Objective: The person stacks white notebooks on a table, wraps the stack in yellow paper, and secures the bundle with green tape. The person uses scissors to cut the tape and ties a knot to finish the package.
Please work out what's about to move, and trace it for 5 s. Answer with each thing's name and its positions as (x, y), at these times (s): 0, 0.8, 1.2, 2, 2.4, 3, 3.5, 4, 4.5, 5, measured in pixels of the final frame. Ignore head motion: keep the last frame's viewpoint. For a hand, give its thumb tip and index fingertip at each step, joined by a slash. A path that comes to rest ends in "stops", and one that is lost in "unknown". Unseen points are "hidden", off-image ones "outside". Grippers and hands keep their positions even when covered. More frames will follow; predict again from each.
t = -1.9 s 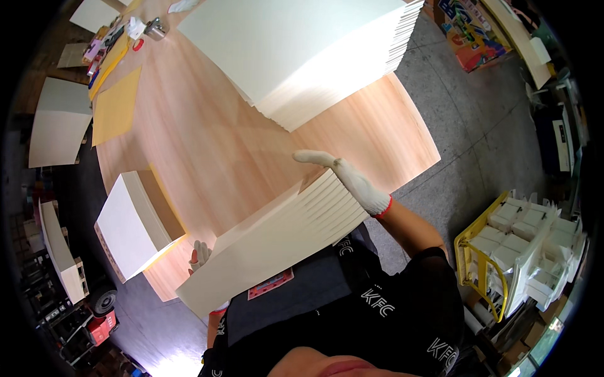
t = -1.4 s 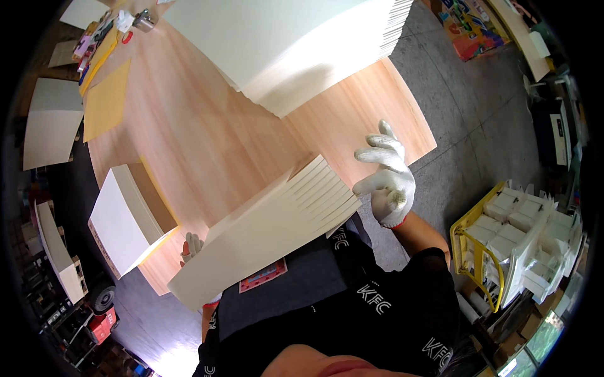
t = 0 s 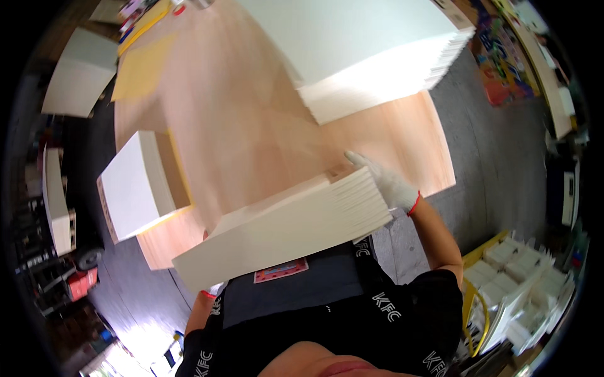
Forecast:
bundle of white notebooks with brown spines: (283, 229) (287, 180) (128, 200) (131, 188) (128, 189) (130, 186) (133, 186) (143, 175) (131, 182) (129, 187)
left hand: (201, 244)/(203, 226) (229, 246)/(207, 219) (83, 218)/(102, 210) (98, 199)/(110, 191) stops
right hand: (361, 194)/(353, 152) (372, 186)/(364, 157) (172, 163)/(185, 148) (142, 151)/(158, 144) (138, 154)/(152, 147) (143, 162)/(165, 153) (191, 205)/(197, 181) (186, 204)/(192, 191) (188, 206)/(191, 182) (131, 171)/(160, 149)

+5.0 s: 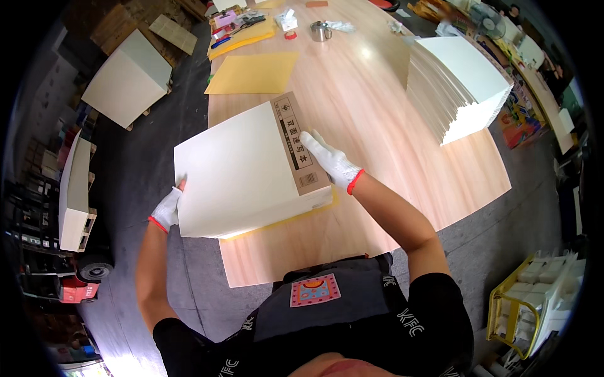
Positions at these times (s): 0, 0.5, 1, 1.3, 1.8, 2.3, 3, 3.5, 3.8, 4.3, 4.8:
bundle of white notebooks with brown spines: (464, 71) (464, 71) (449, 71) (449, 74) (450, 84) (447, 146) (407, 214) (385, 232) (397, 238) (421, 220) (426, 230)
left hand: (184, 179)/(198, 182) (176, 184)/(163, 165) (415, 88)/(408, 85) (429, 63)/(430, 70) (416, 64)/(416, 71) (410, 137)/(404, 138) (362, 288)/(373, 269) (346, 273)/(337, 268) (390, 281)/(352, 268) (366, 254)/(352, 244) (349, 255)/(340, 232)
right hand: (305, 136)/(315, 136) (331, 146)/(330, 114) (503, 68)/(506, 70) (493, 74)/(492, 79) (503, 91)/(496, 99) (505, 153)/(488, 149) (434, 261)/(416, 268) (412, 182)/(409, 160) (421, 184)/(408, 178) (471, 199)/(467, 170) (492, 175)/(469, 171)

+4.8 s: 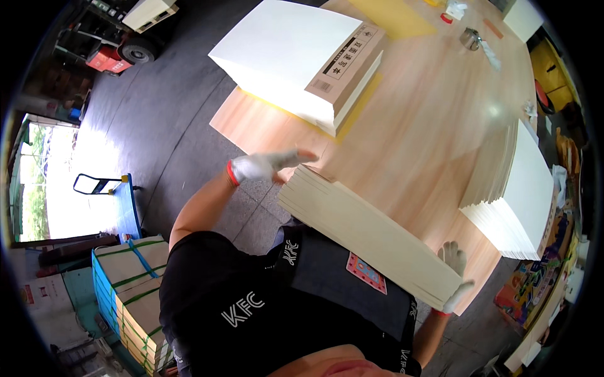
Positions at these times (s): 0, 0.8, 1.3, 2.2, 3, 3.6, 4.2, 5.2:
bundle of white notebooks with brown spines: (370, 236) (371, 235) (371, 235) (371, 235) (371, 235) (368, 241) (372, 236) (381, 226)
single white notebook with brown spine: (528, 187) (528, 187) (517, 185) (554, 145) (383, 186) hidden hidden hidden
left hand: (296, 178)/(312, 157) (273, 116)/(300, 120) (342, 134)/(341, 133) unknown
right hand: (463, 276)/(453, 248) (540, 265)/(544, 265) (536, 244)/(541, 252) unknown

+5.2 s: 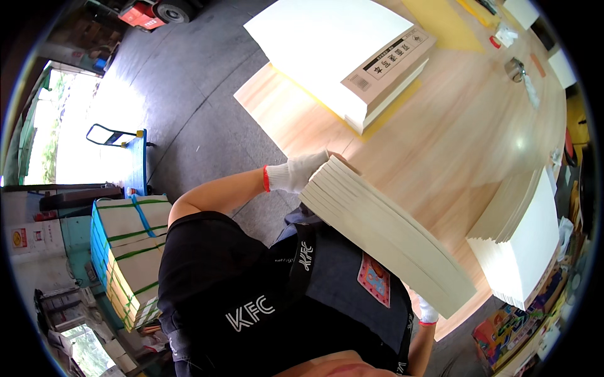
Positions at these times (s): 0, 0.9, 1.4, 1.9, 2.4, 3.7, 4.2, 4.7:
bundle of white notebooks with brown spines: (387, 236) (374, 140) (342, 13) (343, 28) (335, 26) (338, 35) (342, 27) (348, 38)
left hand: (336, 191)/(351, 168) (259, 128)/(285, 80) outside outside outside outside outside outside
right hand: (418, 282)/(430, 268) (435, 256)/(447, 239) (460, 43)/(447, 44) (451, 61)/(447, 68) (445, 61)/(449, 69) (450, 64)/(445, 69) (425, 45)/(433, 58) (415, 100)/(423, 97)

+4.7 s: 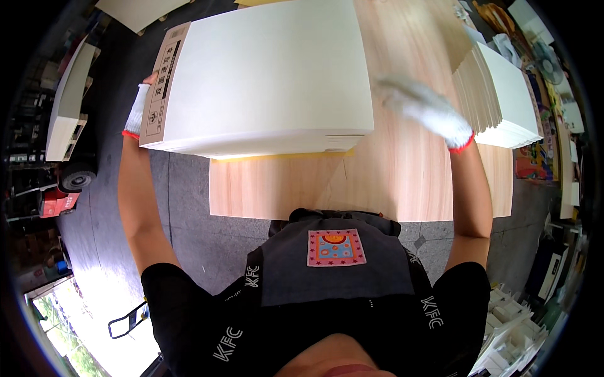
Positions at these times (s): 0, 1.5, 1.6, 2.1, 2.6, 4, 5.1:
bundle of white notebooks with brown spines: (260, 80) (252, 79) (254, 81) (252, 74) (261, 73) (252, 77) (267, 67)
left hand: (156, 73)/(170, 75) (167, 70)/(184, 73) (170, 69)/(187, 71) (167, 65)/(184, 75) (188, 71)/(195, 75) (147, 125)/(153, 111) (297, 2)/outside
right hand: (389, 99)/(381, 85) (367, 83)/(363, 62) (365, 76)/(360, 60) (378, 39)/(357, 42) (365, 49)/(353, 51) (409, 91)/(405, 56) (359, 140)/(387, 132)

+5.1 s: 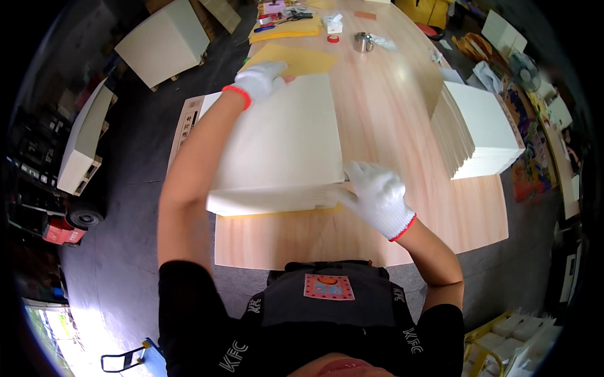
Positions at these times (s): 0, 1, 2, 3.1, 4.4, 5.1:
bundle of white notebooks with brown spines: (264, 137) (264, 152) (302, 119) stops
bundle of white notebooks with brown spines: (481, 118) (481, 118) (483, 130) (462, 165) (437, 239) (410, 253)
left hand: (286, 80)/(284, 69) (198, 161)/(188, 144) (435, 145)/(425, 121) (426, 151)/(420, 152) (362, 221)/(364, 203) (384, 231)/(369, 214)
right hand: (336, 190)/(357, 181) (336, 191)/(322, 172) (525, 139)/(526, 143) (511, 172)/(495, 167) (494, 192)/(478, 191) (508, 208)/(495, 191)

